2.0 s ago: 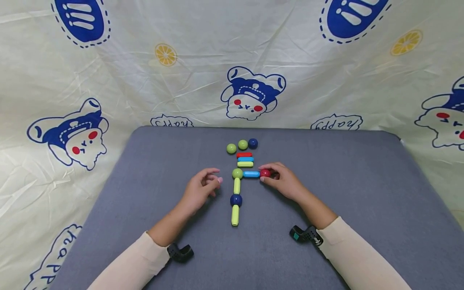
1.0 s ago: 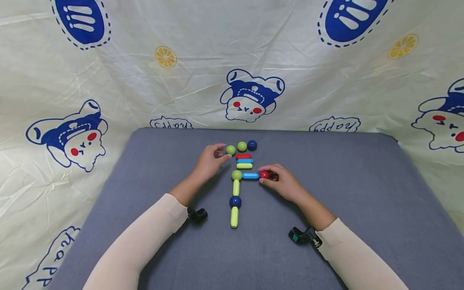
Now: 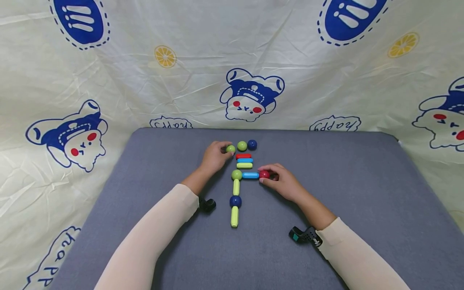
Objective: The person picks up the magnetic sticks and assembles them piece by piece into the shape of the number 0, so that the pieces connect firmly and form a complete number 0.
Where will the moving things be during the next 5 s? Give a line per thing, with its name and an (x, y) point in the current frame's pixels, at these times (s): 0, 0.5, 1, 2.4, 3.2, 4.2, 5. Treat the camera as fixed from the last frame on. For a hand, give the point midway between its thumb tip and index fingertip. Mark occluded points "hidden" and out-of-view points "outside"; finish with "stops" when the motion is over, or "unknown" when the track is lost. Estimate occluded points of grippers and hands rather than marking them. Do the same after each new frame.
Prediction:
green magnetic ball: (231, 150) (229, 152) (231, 162) (221, 201) (224, 230) (233, 233) (235, 234)
left hand: (240, 149) (238, 151) (240, 161) (232, 200) (234, 230) (243, 232) (245, 232)

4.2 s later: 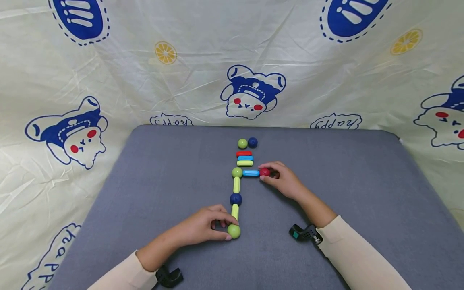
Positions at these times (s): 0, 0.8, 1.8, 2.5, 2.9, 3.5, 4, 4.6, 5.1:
yellow-green magnetic stick: (245, 163) (245, 163) (245, 163) (245, 163) (246, 163) (248, 160) (255, 178) (254, 212) (252, 224)
left hand: (244, 230) (246, 230) (245, 229) (245, 230) (245, 230) (245, 229) (245, 224) stops
right hand: (267, 172) (267, 171) (265, 164) (257, 163) (256, 164) (260, 161) (268, 179) (267, 211) (264, 223)

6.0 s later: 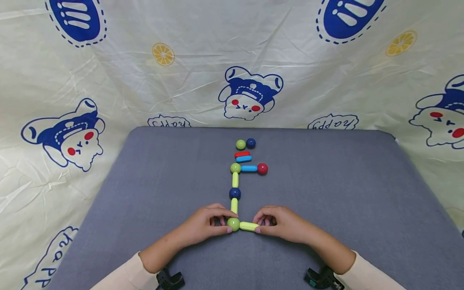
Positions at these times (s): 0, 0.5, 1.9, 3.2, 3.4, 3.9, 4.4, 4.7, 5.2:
dark blue magnetic ball: (251, 143) (251, 143) (251, 143) (251, 143) (251, 143) (251, 146) (256, 144) (259, 145) (265, 165)
right hand: (261, 227) (261, 226) (268, 175) (262, 143) (260, 143) (259, 146) (264, 144) (267, 146) (272, 165)

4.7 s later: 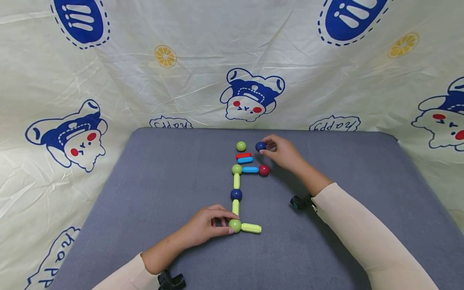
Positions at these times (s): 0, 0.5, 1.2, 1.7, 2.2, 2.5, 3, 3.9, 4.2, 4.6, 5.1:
dark blue magnetic ball: (260, 147) (266, 167) (271, 212) (274, 226) (268, 227) stops
right hand: (269, 147) (274, 167) (278, 211) (281, 225) (275, 226) (275, 226) (275, 226) (272, 205) (271, 195) (265, 177) (261, 163)

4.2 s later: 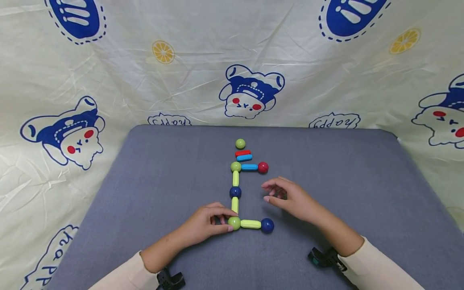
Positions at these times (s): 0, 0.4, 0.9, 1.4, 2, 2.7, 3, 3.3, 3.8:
light blue magnetic stick: (244, 157) (244, 157) (244, 157) (244, 158) (244, 158) (251, 155) (257, 162) (261, 173) (265, 193)
right hand: (270, 193) (264, 175) (260, 160) (254, 159) (251, 158) (258, 156) (264, 163) (268, 174) (271, 189)

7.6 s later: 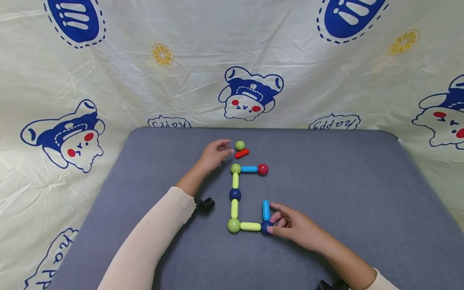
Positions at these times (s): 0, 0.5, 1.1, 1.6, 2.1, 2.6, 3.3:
green magnetic ball: (240, 145) (240, 145) (240, 146) (246, 149) (260, 174) (264, 192) (266, 195)
left hand: (241, 147) (250, 142) (250, 145) (256, 147) (268, 172) (274, 191) (275, 194)

